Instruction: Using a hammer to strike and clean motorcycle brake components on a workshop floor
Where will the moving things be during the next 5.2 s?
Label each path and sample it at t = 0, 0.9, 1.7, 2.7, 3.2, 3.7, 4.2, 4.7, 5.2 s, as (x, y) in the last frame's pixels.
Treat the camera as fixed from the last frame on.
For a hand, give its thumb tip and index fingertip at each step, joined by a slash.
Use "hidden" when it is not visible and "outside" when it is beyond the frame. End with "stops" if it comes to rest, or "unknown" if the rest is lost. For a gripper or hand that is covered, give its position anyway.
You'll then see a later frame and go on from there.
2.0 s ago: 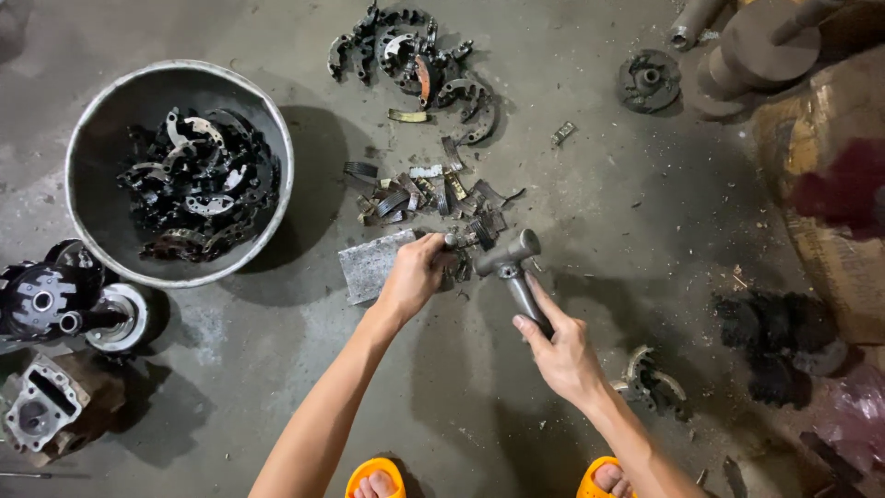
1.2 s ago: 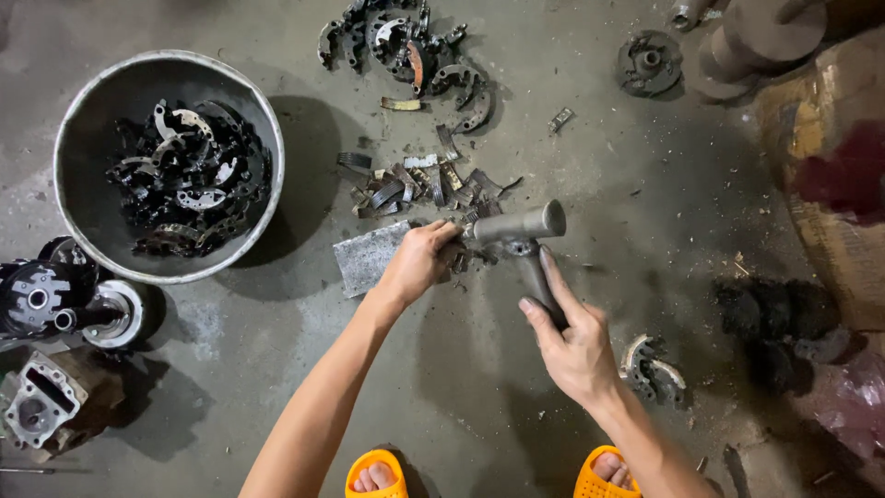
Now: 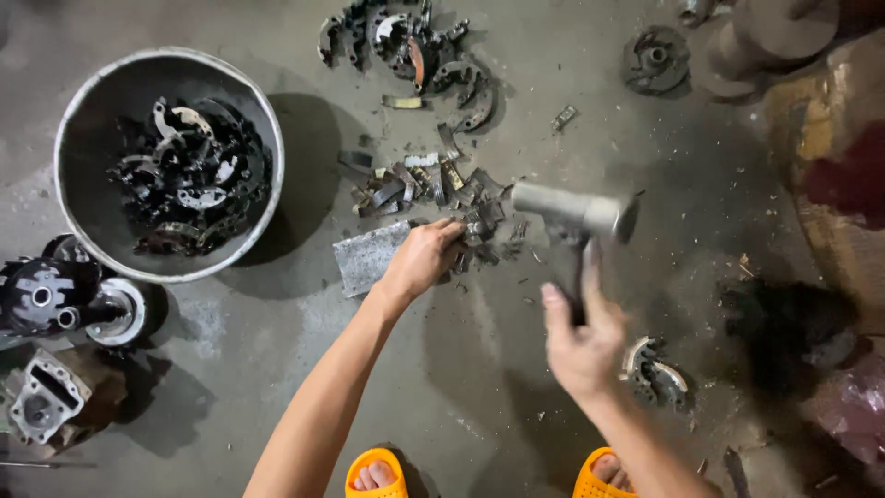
steel hammer: (568, 256) (523, 269) (589, 236) (591, 228) (589, 230) (595, 227) (560, 253) (543, 261) (555, 239)
steel chisel: (463, 231) (424, 211) (473, 275) (473, 275) (471, 277) (407, 201) (434, 211) (444, 212) (452, 212)
left hand: (456, 251)/(464, 239) (429, 224)/(437, 204) (428, 252)/(420, 244) (430, 235)/(433, 232) (488, 277)/(488, 272) (429, 215)/(424, 206) (444, 230)/(444, 216) (445, 231)/(453, 212) (448, 232)/(463, 213)
right hand: (550, 288)/(585, 243) (523, 309)/(535, 259) (585, 270)/(610, 241) (589, 262)/(614, 232) (586, 264)/(612, 234) (592, 258)/(614, 239) (546, 280)/(553, 283) (535, 288)/(537, 291) (549, 271)/(564, 212)

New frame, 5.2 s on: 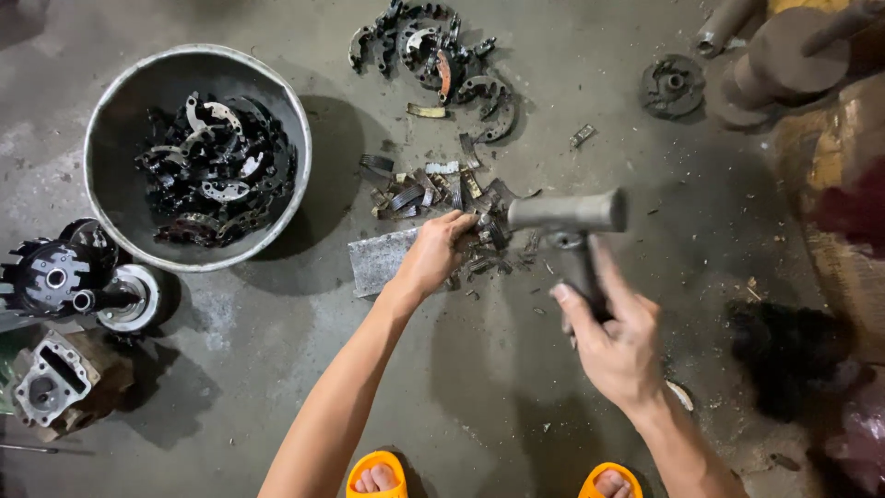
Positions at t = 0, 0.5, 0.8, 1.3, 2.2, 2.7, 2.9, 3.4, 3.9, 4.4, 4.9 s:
steel hammer: (577, 260) (575, 245) (543, 255) (549, 276) (549, 237) (540, 249) (588, 240) (605, 227) (606, 221) (603, 218) (618, 229)
steel chisel: (469, 225) (472, 224) (441, 223) (441, 221) (467, 220) (444, 249) (482, 278) (478, 298) stops
dark curved brake shoe: (444, 249) (444, 249) (444, 249) (444, 249) (444, 249) (444, 249) (444, 249) (450, 262) (461, 261) (452, 274) (354, 306)
left hand: (463, 245)/(480, 228) (456, 250)/(476, 229) (447, 235)/(454, 223) (452, 232)/(452, 229) (457, 242)/(475, 221) (458, 259)/(458, 247) (464, 282)/(470, 266) (449, 255)/(453, 252) (457, 281)/(464, 274) (461, 295)/(461, 255) (361, 326)/(359, 312)
right hand: (569, 291)/(586, 234) (561, 265)/(580, 217) (538, 281)/(545, 231) (543, 298)/(549, 259) (542, 264)/(553, 208) (533, 273)/(538, 228) (579, 271)/(593, 229) (607, 252)/(612, 221) (611, 243)/(618, 222) (608, 243)/(614, 225) (626, 251)/(630, 244)

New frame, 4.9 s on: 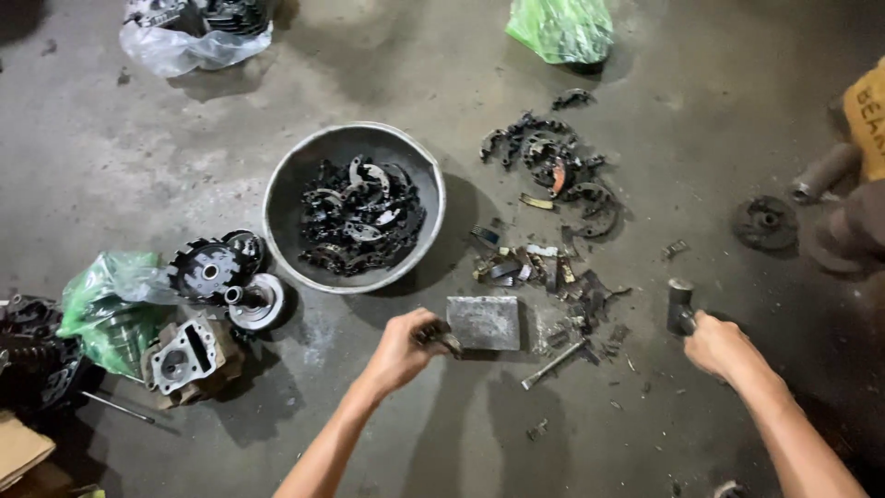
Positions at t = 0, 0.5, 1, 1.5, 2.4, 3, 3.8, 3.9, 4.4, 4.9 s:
steel hammer: (687, 320) (687, 314) (684, 312) (685, 304) (664, 310) (597, 323) (573, 323) (614, 316) (725, 334) (698, 319)
rectangular gray metal block: (484, 322) (484, 322) (484, 313) (516, 308) (505, 313) stops
dark curved brake shoe: (438, 335) (304, 196) (300, 184) stops
gray curved brake shoe: (602, 224) (602, 224) (602, 224) (602, 224) (500, 304) (506, 318) (509, 319) (513, 317) (438, 277) (347, 154)
left hand: (446, 352)/(448, 339) (309, 209)/(291, 193) (469, 351)/(475, 290) (500, 333)/(505, 284) (497, 298)/(497, 310) (499, 329)/(490, 315) (505, 326)/(493, 319) (506, 326)/(494, 318) (437, 289)/(432, 279) (506, 223)/(496, 196)
right hand: (694, 342)/(698, 336) (694, 337)/(697, 331) (687, 334)/(696, 312) (689, 336)/(696, 304) (678, 334)/(680, 311) (581, 351)/(595, 327) (556, 339)/(570, 323) (599, 335)/(621, 330) (719, 352)/(734, 368) (703, 338)/(718, 345)

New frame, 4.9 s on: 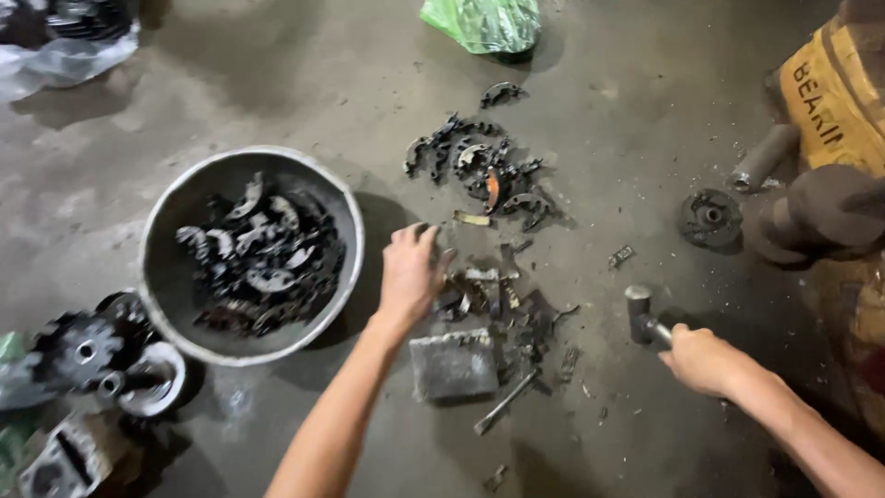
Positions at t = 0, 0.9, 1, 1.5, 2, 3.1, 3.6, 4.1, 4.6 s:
steel hammer: (660, 332) (652, 322) (654, 321) (561, 369) (523, 368) (535, 376) (505, 377) stops
brake shoe with orange lining: (492, 190) (433, 332) (441, 359) (473, 343) (467, 351) (466, 359) (462, 361) (463, 356) (455, 358)
left hand: (451, 257)/(436, 227) (446, 348)/(430, 332) (456, 368)/(443, 348) (470, 371)/(457, 346) (474, 373)/(466, 355) (469, 381)/(461, 363) (469, 382)/(460, 366) (471, 375)/(460, 362) (465, 376)/(453, 361)
right hand: (666, 354)/(681, 357) (662, 353)/(677, 336) (661, 354)/(682, 335) (559, 401)/(568, 383) (507, 390)/(517, 380) (504, 373)/(518, 385) (489, 389)/(501, 363) (502, 400)/(517, 387) (504, 402)/(519, 370)

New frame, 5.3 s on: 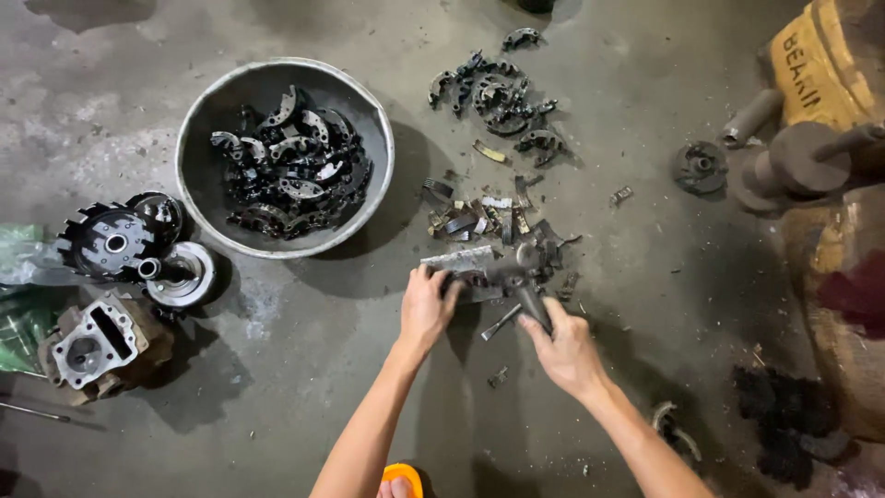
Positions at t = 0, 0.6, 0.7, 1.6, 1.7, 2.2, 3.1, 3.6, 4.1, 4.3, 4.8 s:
steel hammer: (528, 296) (554, 247) (576, 266) (568, 253) (550, 289) (579, 264) (652, 270) (645, 262) (651, 246) (639, 252) (634, 252)
rectangular gray metal block: (462, 274) (462, 274) (462, 274) (462, 274) (462, 274) (462, 274) (462, 274) (475, 266) stops
brake shoe with orange lining: (467, 281) (469, 279) (470, 280) (468, 275) (469, 276) (459, 290) (395, 192) (349, 120) stops
black curved brake shoe: (541, 141) (541, 141) (541, 141) (541, 141) (541, 141) (541, 141) (541, 141) (541, 141) (541, 141) (532, 130) (501, 163)
left hand: (461, 288)/(449, 278) (466, 287)/(451, 285) (468, 286)/(452, 285) (462, 287)/(445, 284) (462, 288)/(445, 283) (458, 297)/(456, 288) (450, 256)/(448, 204) (456, 304)/(451, 259) (467, 210)/(483, 183) (506, 153)/(514, 125) (447, 192)/(458, 184)
right hand: (522, 320)/(532, 316) (538, 266)/(553, 275) (544, 274)/(555, 283) (543, 268)/(553, 268) (526, 294)/(540, 310) (569, 283)/(572, 286) (656, 288)/(657, 269) (649, 282)/(649, 256) (661, 263)/(655, 241) (649, 272)/(647, 246) (640, 270)/(635, 247)

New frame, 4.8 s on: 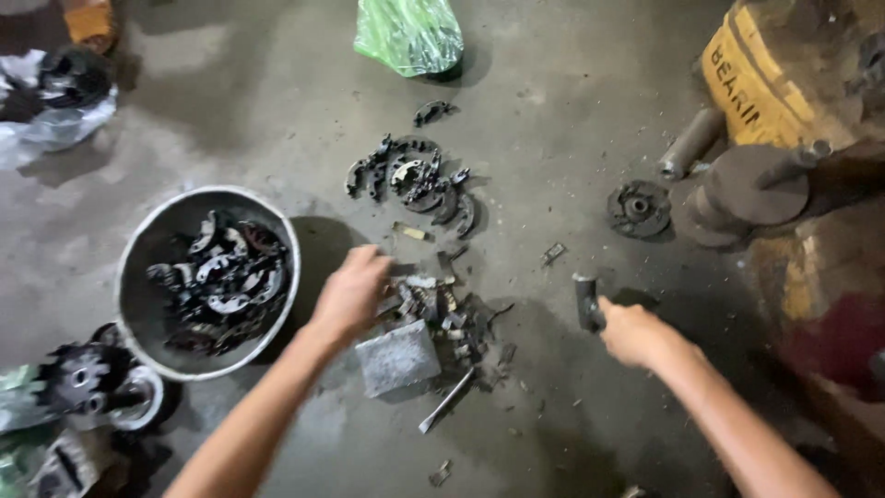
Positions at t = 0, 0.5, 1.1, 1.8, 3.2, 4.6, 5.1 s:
steel hammer: (597, 314) (604, 319) (599, 311) (625, 330) (498, 370) (623, 326) (617, 331)
dark curved brake shoe: (447, 208) (447, 208) (436, 217) (394, 368) (392, 378) hidden hidden
left hand: (377, 283)/(387, 273) (326, 265)/(316, 242) (444, 233)/(435, 232) (430, 382)/(417, 363) (431, 381)/(421, 368) (396, 276)/(394, 245) (421, 230)/(410, 206)
right hand: (604, 337)/(602, 306) (615, 337)/(611, 307) (611, 335)/(609, 304) (615, 363)/(637, 338) (479, 387)/(492, 380) (632, 353)/(653, 357) (626, 354)/(646, 358)

